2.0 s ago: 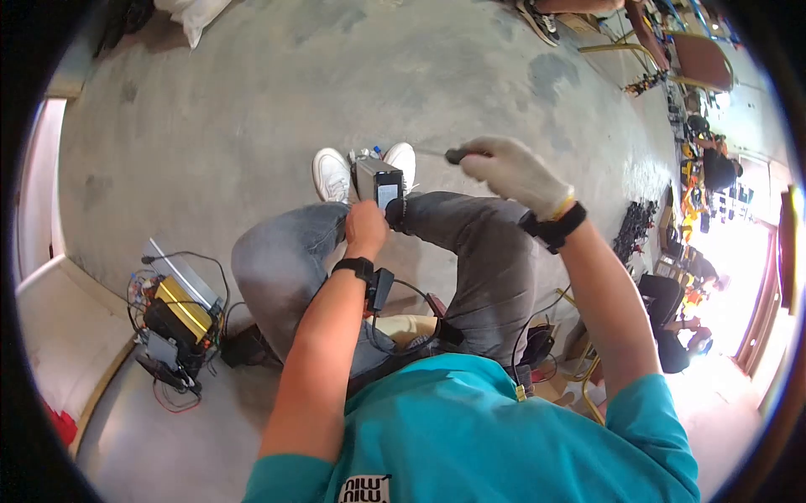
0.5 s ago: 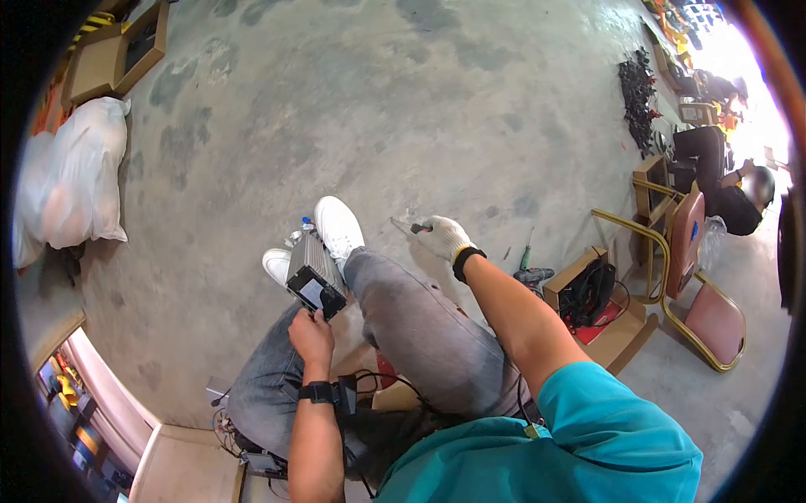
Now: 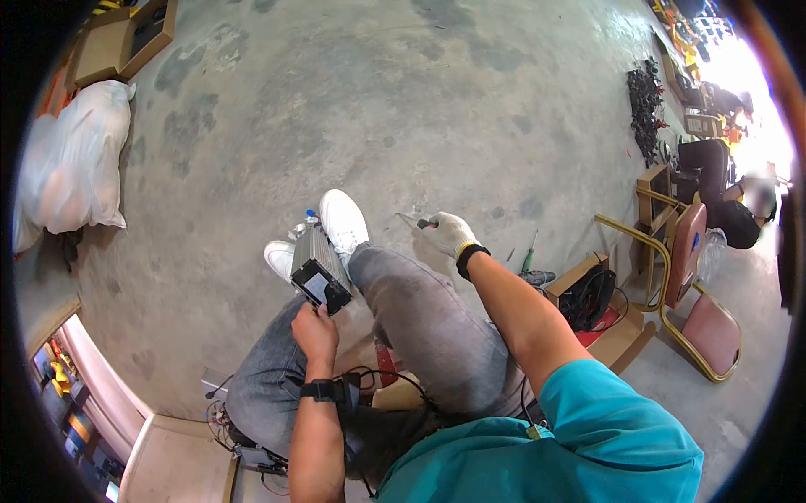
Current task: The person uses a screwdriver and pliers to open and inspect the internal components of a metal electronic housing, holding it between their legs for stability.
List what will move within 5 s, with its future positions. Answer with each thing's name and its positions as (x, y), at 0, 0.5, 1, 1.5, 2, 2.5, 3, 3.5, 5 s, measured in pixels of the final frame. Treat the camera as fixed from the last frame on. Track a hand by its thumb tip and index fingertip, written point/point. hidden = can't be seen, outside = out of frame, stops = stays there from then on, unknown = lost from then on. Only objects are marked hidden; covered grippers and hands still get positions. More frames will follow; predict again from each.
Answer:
black and red screwdriver: (423, 224) (430, 219) (475, 236) (428, 444) (420, 442) (415, 444) (413, 442) (409, 445) (338, 375)
silver metal electronic housing with display: (319, 269) (318, 270) (317, 285) (315, 316) (315, 316) (315, 316) (315, 316) (315, 316) (311, 290)
left hand: (320, 308)/(314, 314) (320, 306)/(314, 313) (324, 324)/(320, 320) (314, 399)/(314, 378) (335, 413)/(335, 395) (330, 409)/(336, 404) (326, 408)/(334, 406) (334, 400)/(343, 397) (287, 302)/(319, 300)
right hand: (423, 229)/(427, 228) (433, 225)/(436, 222) (504, 266)/(492, 233) (466, 457)/(446, 429) (456, 456)/(440, 425) (451, 458)/(436, 429) (449, 453)/(435, 427) (445, 452)/(438, 429) (361, 383)/(338, 373)

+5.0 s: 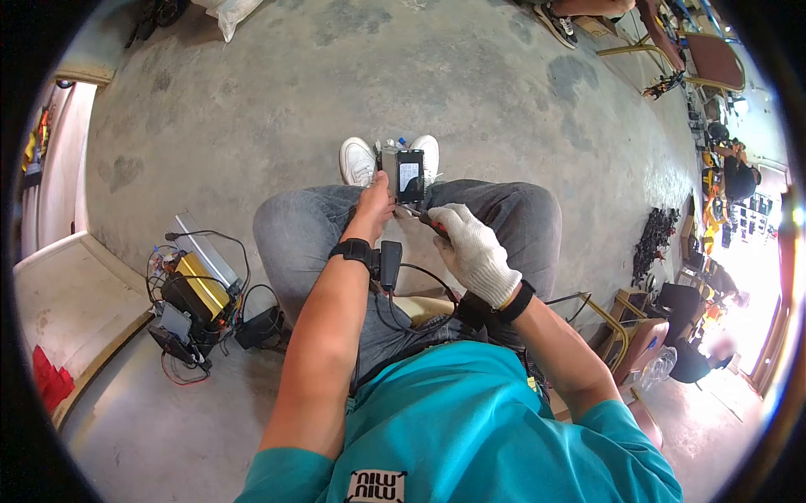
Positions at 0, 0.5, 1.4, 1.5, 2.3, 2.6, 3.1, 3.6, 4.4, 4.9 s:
black and red screwdriver: (427, 220) (425, 219) (418, 217) (416, 216) (414, 218) (416, 216) (415, 218) (411, 218) (414, 221) (578, 170)
right hand: (439, 239)/(433, 216) (441, 238)/(431, 216) (426, 248)/(413, 223) (419, 250)/(412, 224) (421, 241)/(422, 211) (424, 236)/(427, 206) (428, 237)/(426, 205) (418, 238)/(415, 214) (421, 239)/(421, 221) (590, 190)/(588, 180)

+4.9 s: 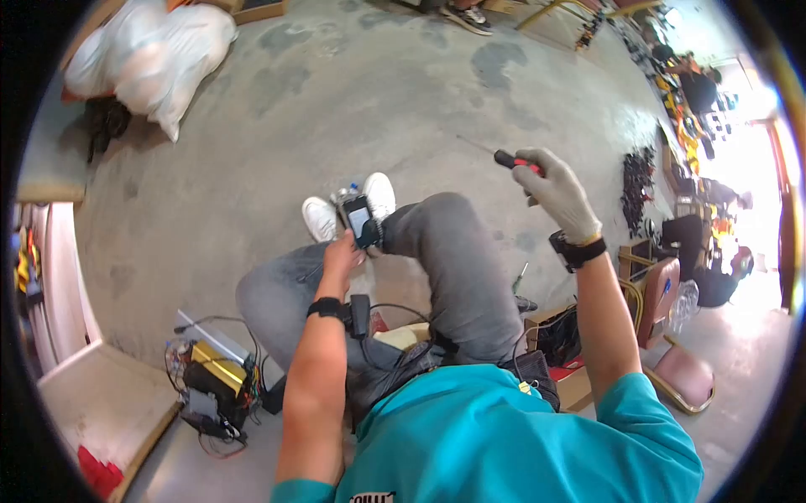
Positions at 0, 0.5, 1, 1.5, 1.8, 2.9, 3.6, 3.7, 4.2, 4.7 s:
black and red screwdriver: (501, 157) (464, 225) (458, 218) (459, 217) (473, 194) (425, 272) (430, 274) (428, 272) (422, 262) (396, 223)
left hand: (345, 227)/(353, 243) (348, 238)/(353, 247) (346, 242)/(352, 249) (346, 240)/(351, 249) (349, 234)/(353, 242) (350, 256)/(366, 250) (358, 254)/(369, 256) (357, 253)/(368, 257) (350, 244)/(367, 248) (357, 247)/(365, 254)
right hand: (518, 172)/(517, 162) (464, 224)/(468, 226) (460, 219)/(465, 219) (460, 219)/(466, 219) (477, 200)/(480, 198) (460, 290)/(453, 263) (462, 289)/(457, 259) (459, 287)/(457, 260) (450, 279)/(450, 253) (412, 236)/(406, 214)

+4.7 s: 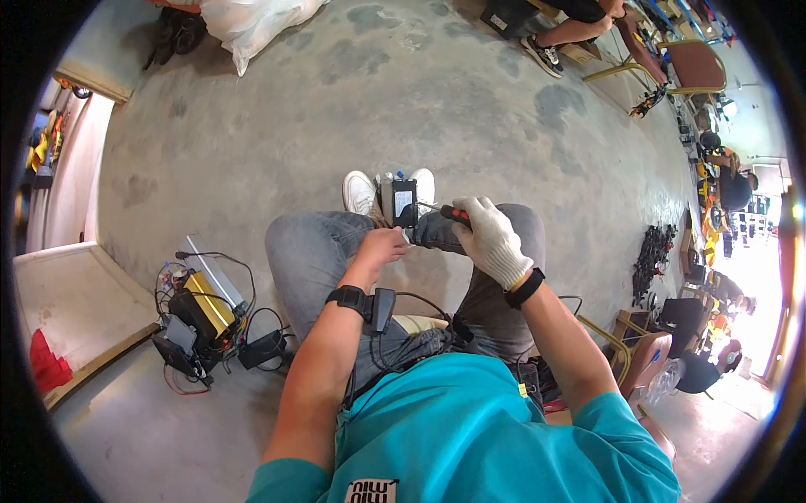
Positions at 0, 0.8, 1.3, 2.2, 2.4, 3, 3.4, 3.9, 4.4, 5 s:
black and red screwdriver: (447, 211) (438, 209) (429, 206) (428, 194) (431, 205) (434, 212) (427, 213) (438, 220) (452, 223) (448, 227)
left hand: (397, 226)/(400, 236) (402, 230)/(406, 239) (402, 232)/(407, 240) (399, 206)/(386, 203) (406, 218)/(392, 212) (409, 225)/(397, 216) (398, 220)/(387, 210) (412, 232)/(398, 222) stops
right hand: (458, 227)/(458, 206) (449, 224)/(444, 205) (435, 227)/(434, 208) (449, 212)/(436, 194) (460, 227)/(437, 207) (458, 240)/(440, 221) (450, 233)/(433, 215) (461, 246)/(443, 228) (464, 241)/(460, 220) (459, 246)/(457, 227)

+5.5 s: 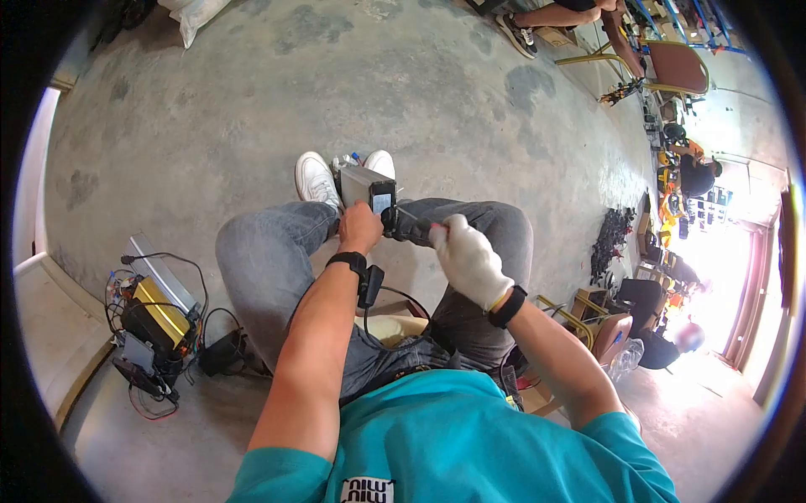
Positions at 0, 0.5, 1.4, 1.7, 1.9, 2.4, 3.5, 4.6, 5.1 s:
left hand: (374, 217)/(359, 212) (374, 218)/(361, 210) (371, 220)/(365, 218) (371, 222)/(366, 219) (375, 218)/(364, 218) (375, 218)/(364, 218) (372, 220)/(365, 217) (332, 216)/(322, 218) (334, 216)/(326, 216)
right hand: (435, 244)/(444, 224) (436, 241)/(445, 222) (438, 236)/(444, 211) (440, 231)/(445, 213) (438, 243)/(433, 223) (436, 235)/(441, 215) (429, 228)/(433, 219) (443, 235)/(444, 234) (435, 226)/(433, 229)

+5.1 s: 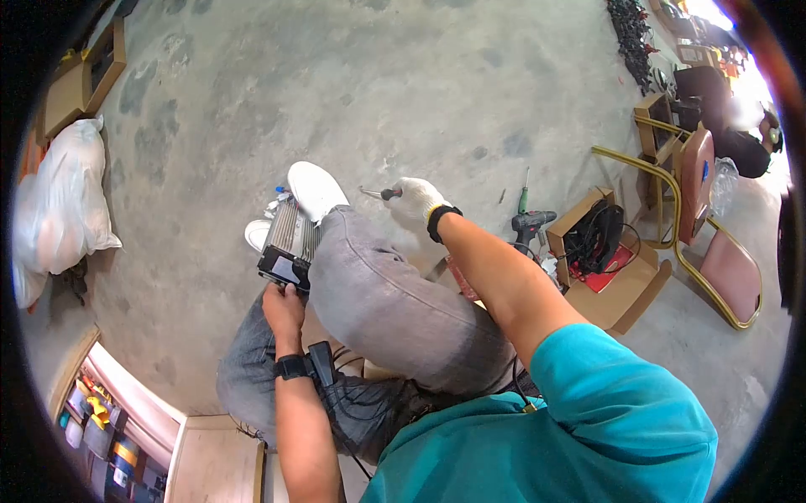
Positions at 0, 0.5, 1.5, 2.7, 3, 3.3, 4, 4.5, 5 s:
black and red screwdriver: (387, 194) (391, 188) (361, 414) (358, 420) (356, 421) (355, 412) (334, 396) (278, 358) (253, 328)
silver metal electronic housing with display: (290, 246) (290, 247) (268, 331) (268, 331) (268, 331) (268, 331) (268, 331) (278, 255) (277, 249)
left hand: (288, 284)/(284, 287) (287, 285)/(283, 285) (280, 382)/(276, 352) (272, 381)/(281, 377) (271, 385)/(280, 380) (277, 389)/(281, 380) (261, 345)/(272, 330) (288, 266)/(277, 265) (307, 271)/(278, 257)
right hand: (390, 198)/(394, 198) (395, 192)/(399, 190) (412, 430)/(387, 397) (405, 432)/(377, 406) (402, 435)/(377, 406) (397, 425)/(382, 394) (376, 412)/(364, 380) (321, 381)/(300, 347) (282, 340)/(251, 320)

